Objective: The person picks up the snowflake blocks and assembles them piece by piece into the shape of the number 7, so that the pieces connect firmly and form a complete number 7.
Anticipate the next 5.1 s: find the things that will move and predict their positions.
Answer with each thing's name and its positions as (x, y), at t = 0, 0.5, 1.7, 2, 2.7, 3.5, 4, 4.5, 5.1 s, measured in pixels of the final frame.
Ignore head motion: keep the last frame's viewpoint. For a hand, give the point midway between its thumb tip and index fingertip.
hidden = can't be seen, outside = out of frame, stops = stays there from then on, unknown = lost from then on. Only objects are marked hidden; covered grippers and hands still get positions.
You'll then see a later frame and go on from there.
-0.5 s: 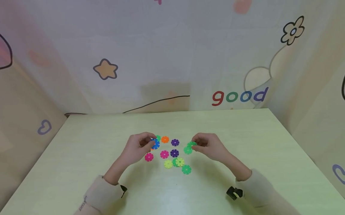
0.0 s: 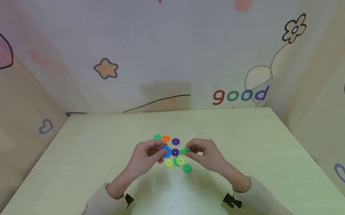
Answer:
blue snowflake block: (167, 152) (172, 158) (174, 162) (173, 162) (172, 164) (172, 162) (172, 162) (173, 161) (172, 159)
green snowflake block: (185, 152) (183, 158) (183, 161) (182, 161) (181, 163) (181, 162) (180, 162) (181, 160) (181, 157)
left hand: (169, 147) (175, 153) (177, 156) stops
right hand: (186, 150) (183, 156) (184, 160) (184, 160) (182, 161) (190, 149) (191, 145) (188, 146) (191, 144)

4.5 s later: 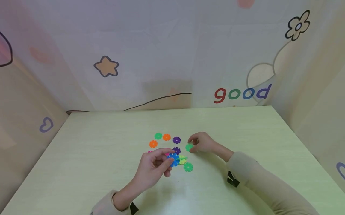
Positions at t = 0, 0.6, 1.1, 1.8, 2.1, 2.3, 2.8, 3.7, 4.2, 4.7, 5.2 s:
blue snowflake block: (174, 160) (173, 158) (173, 156) (172, 155) (172, 155) (172, 155) (173, 155) (171, 156) (171, 155) (169, 154) (167, 153)
green snowflake block: (182, 159) (182, 156) (181, 153) (181, 152) (181, 152) (181, 152) (182, 152) (180, 155) (179, 155) (178, 154) (176, 153)

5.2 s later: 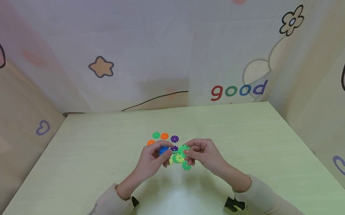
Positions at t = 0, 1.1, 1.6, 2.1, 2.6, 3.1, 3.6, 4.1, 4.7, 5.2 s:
blue snowflake block: (164, 152) (163, 154) (164, 154) (166, 156) (166, 155) (164, 154) (162, 153) (160, 152) stops
green snowflake block: (174, 152) (173, 153) (174, 154) (174, 154) (175, 153) (173, 152) (171, 151) (168, 150) stops
green snowflake block: (184, 151) (182, 153) (182, 154) (182, 153) (183, 152) (182, 150) (180, 150) (176, 149) stops
left hand: (175, 147) (174, 151) (175, 151) (175, 152) (176, 153) (174, 153) (171, 151) (168, 150) stops
right hand: (184, 148) (182, 150) (182, 151) (182, 150) (183, 149) (186, 147) (190, 155) (189, 160) stops

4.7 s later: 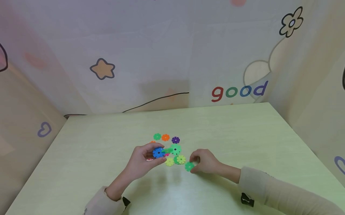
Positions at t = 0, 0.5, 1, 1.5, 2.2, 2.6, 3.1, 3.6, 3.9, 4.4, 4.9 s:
green snowflake block: (189, 167) (191, 167) (194, 161) (195, 156) (193, 152) (192, 151) (191, 150) (189, 151) (189, 149) stops
right hand: (191, 163) (191, 163) (193, 160) (195, 154) (193, 149) (192, 149) (191, 148) (189, 150) (189, 148) (189, 149) (190, 146)

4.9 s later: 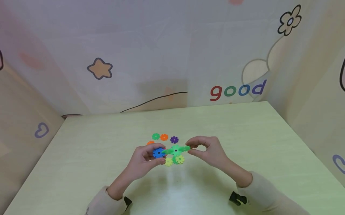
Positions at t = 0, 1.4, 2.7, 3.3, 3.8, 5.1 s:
purple snowflake block: (175, 140) (175, 140) (182, 135) (187, 138) (190, 141) (190, 146)
right hand: (188, 145) (176, 135) (182, 132) (187, 136) (190, 139) (188, 144)

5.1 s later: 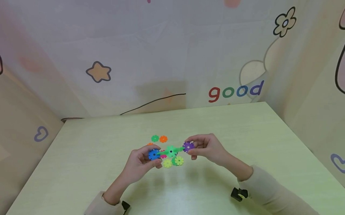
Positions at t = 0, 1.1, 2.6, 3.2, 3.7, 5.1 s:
blue snowflake block: (154, 155) (158, 160) (168, 184) (164, 183) (162, 181) (162, 180)
green snowflake block: (163, 153) (165, 156) (170, 175) (165, 174) (162, 172) (162, 171)
green snowflake block: (171, 152) (172, 151) (171, 165) (165, 164) (163, 162) (162, 162)
green snowflake block: (180, 149) (179, 146) (171, 155) (166, 154) (163, 153) (162, 153)
purple snowflake block: (188, 147) (185, 142) (172, 148) (166, 147) (162, 145) (161, 145)
left hand: (164, 153) (166, 157) (174, 157) (168, 156) (165, 154) (165, 154)
right hand: (187, 145) (186, 139) (178, 140) (183, 142) (181, 152) (184, 156)

